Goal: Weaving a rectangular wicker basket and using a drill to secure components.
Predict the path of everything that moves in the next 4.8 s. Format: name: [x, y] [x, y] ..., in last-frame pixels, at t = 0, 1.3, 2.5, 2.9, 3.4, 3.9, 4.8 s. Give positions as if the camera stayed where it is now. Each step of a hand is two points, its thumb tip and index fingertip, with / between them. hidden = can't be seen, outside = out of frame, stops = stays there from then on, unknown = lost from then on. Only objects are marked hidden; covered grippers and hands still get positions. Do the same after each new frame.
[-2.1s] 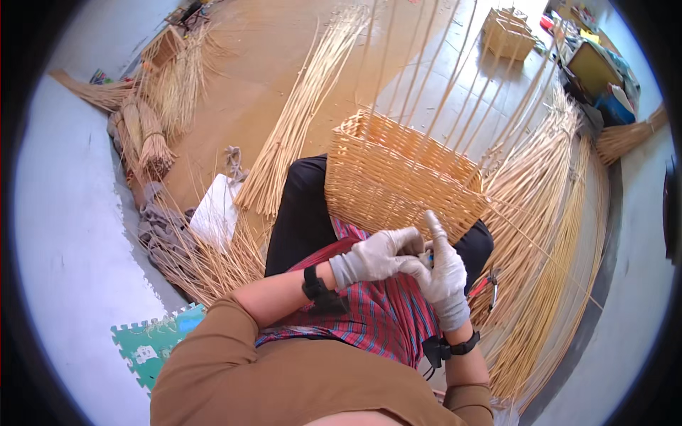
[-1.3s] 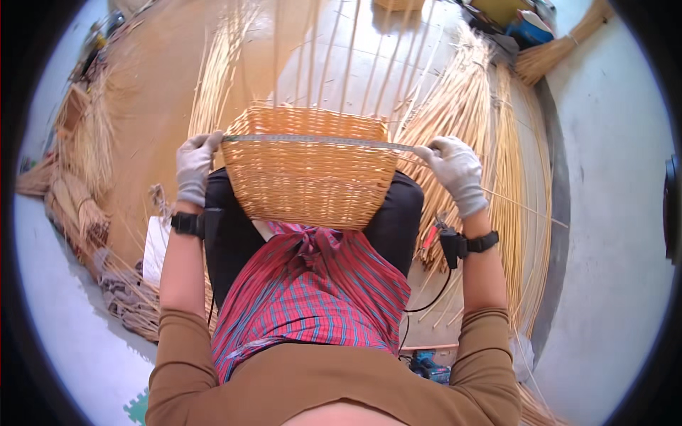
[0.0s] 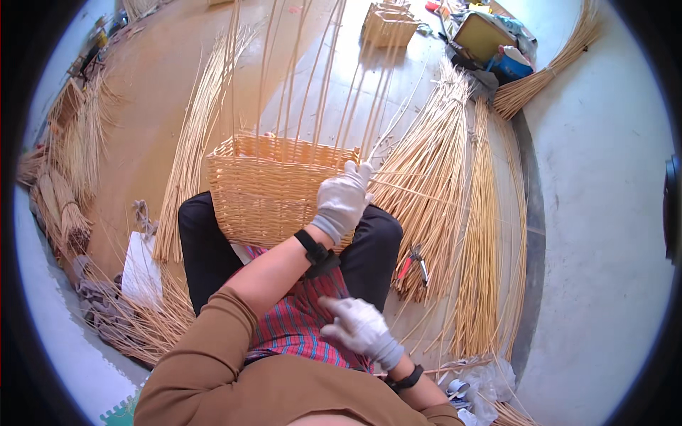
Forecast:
unfinished rectangular wicker basket: [279, 192] [292, 180] [263, 181] [258, 180] [251, 182] [285, 182] [290, 186]
left hand: [370, 199]/[363, 171] [272, 218]/[252, 188] [300, 177]/[301, 169] [291, 191]/[279, 181] [292, 181]/[287, 171] [289, 221]/[278, 201] [261, 187]/[259, 169]
right hand: [327, 328]/[329, 306] [318, 239]/[328, 212] [329, 180]/[330, 171] [298, 173]/[294, 164] [292, 127]/[284, 104] [345, 194]/[346, 174] [324, 193]/[323, 191]

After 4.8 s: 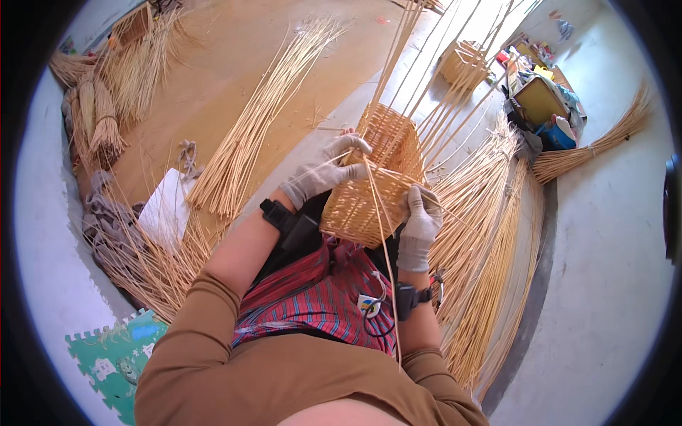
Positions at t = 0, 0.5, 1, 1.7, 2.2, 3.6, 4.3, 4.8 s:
unfinished rectangular wicker basket: [378, 179] [375, 178] [377, 171] [378, 174] [368, 177] [371, 189] [389, 174] [393, 176]
left hand: [365, 170]/[366, 154] [357, 159]/[348, 156] [393, 197]/[413, 172] [359, 172]/[359, 154] [365, 175]/[355, 154] [379, 155]/[377, 147] [379, 195]/[400, 171] [380, 188]/[387, 168]
right hand: [413, 194]/[412, 192] [432, 181]/[436, 171] [444, 186]/[445, 178] [397, 219]/[398, 203] [372, 214]/[389, 198] [377, 120]/[378, 120] [434, 141]/[447, 124] [488, 228]/[499, 217]

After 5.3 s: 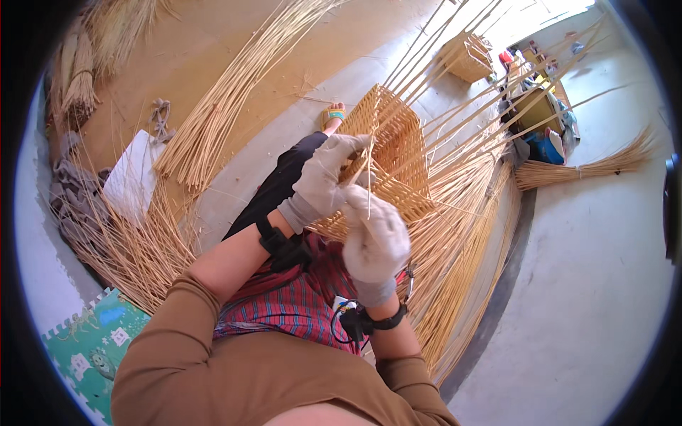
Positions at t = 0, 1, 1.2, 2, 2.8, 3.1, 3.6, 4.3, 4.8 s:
unfinished rectangular wicker basket: [384, 160] [377, 173] [373, 172] [383, 172] [376, 178] [390, 181] [371, 184] stops
blue and white tape measure: [343, 307] [343, 307] [343, 307] [343, 307] [343, 307] [343, 307] [337, 308] [355, 286] [353, 279]
left hand: [367, 176]/[372, 145] [373, 173]/[371, 153] [374, 165]/[368, 154] [367, 174]/[370, 152] [390, 172]/[360, 152] [400, 188]/[415, 171] [361, 157]/[372, 123] [366, 266]/[373, 255] [377, 286]/[379, 257]
right hand: [353, 206]/[357, 190] [408, 203]/[406, 198] [422, 156]/[429, 142] [351, 230]/[356, 209] [441, 185]/[449, 164] [441, 227]/[445, 212] [346, 334]/[334, 317] [348, 305]/[366, 274] [369, 275]/[367, 273]

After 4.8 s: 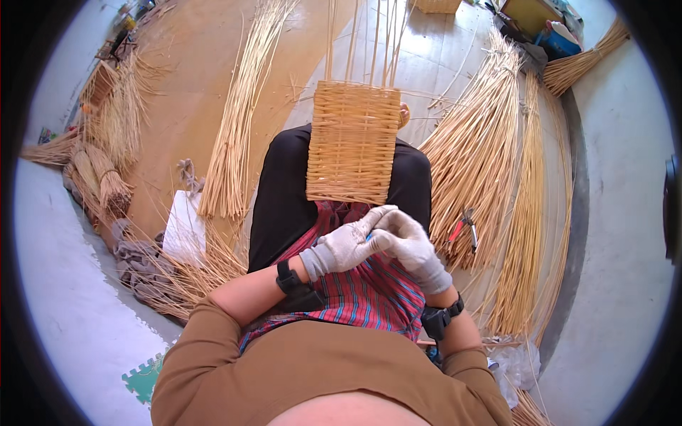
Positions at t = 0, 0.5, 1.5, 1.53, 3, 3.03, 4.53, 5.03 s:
blue and white tape measure: [371, 239] [351, 205] [354, 243] [355, 242] hidden hidden hidden hidden
red-handled pruning shears: [462, 229] [466, 222] [461, 221] [459, 221] [441, 195] [437, 199] [411, 173] [448, 196]
left hand: [388, 237]/[392, 208] [351, 171]/[365, 186] [358, 212]/[363, 214] [358, 213]/[363, 215] [345, 113]/[340, 111] [345, 114]/[341, 112] [366, 124]/[373, 112] [381, 142]/[383, 123]
right hand: [381, 229]/[381, 227] [448, 228]/[461, 224] [450, 223]/[460, 214] [450, 224]/[459, 215] [421, 215]/[428, 191] [417, 217]/[423, 192] [397, 187]/[405, 175] [434, 201]/[448, 198]

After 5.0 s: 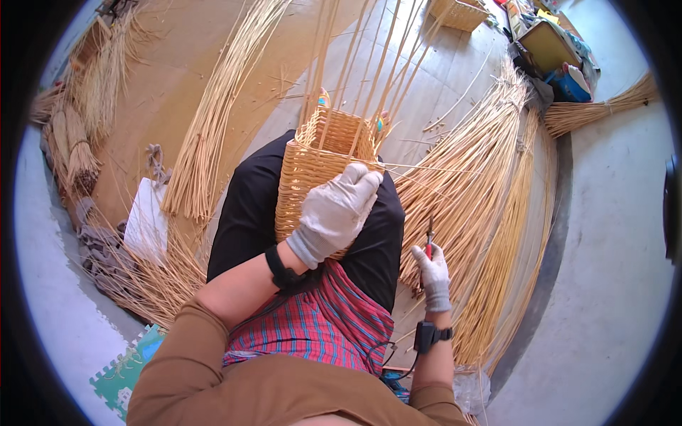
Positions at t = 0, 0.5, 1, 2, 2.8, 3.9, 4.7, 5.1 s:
unfinished rectangular wicker basket: [325, 176] [311, 189] [357, 179] [348, 172] [347, 180] [348, 172] [349, 155] [350, 130]
blue and white tape measure: hidden hidden hidden hidden hidden [259, 217] [274, 140] [309, 267]
red-handled pruning shears: [428, 243] hidden hidden hidden hidden hidden hidden [437, 274]
left hand: [373, 195]/[381, 173] [322, 205]/[309, 186] [278, 182]/[272, 166] [328, 199]/[343, 168] [296, 179]/[275, 162] [282, 182]/[271, 158] [279, 104]/[295, 88] [341, 236]/[335, 192]
right hand: [414, 249]/[427, 244] [421, 205]/[427, 193] [422, 213]/[429, 207] [405, 210]/[415, 188] [356, 180]/[367, 168] [330, 186]/[337, 179] [361, 184]/[360, 166] [313, 253]/[309, 242]

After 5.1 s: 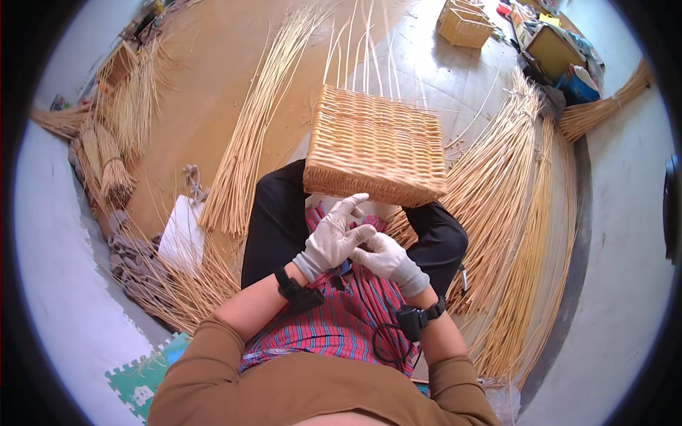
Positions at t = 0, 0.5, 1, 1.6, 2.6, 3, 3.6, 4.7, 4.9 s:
unfinished rectangular wicker basket: [376, 147] [376, 147] [376, 147] [381, 150] [379, 176] stops
blue and white tape measure: [345, 263] [341, 285] [325, 312] [308, 154] [348, 206] [365, 261] [363, 264] [379, 269] [380, 270]
red-handled pruning shears: [464, 279] [464, 279] [464, 279] [464, 279] [464, 279] [464, 279] [464, 276] [490, 303] [439, 299]
left hand: [374, 233]/[367, 196] [356, 240]/[363, 228] [352, 264]/[365, 272] [310, 132]/[313, 145] [346, 165]/[354, 180] [366, 226]/[375, 239] [364, 234]/[369, 240] [384, 241]/[388, 247] [384, 242]/[392, 244]
right hand: [349, 253]/[345, 245] [341, 282]/[346, 264] [330, 306]/[333, 301] [447, 158]/[461, 156] [469, 236]/[474, 230] [436, 291]/[451, 282] [443, 276]/[471, 270] [481, 301]/[476, 299] [455, 300]/[458, 288]

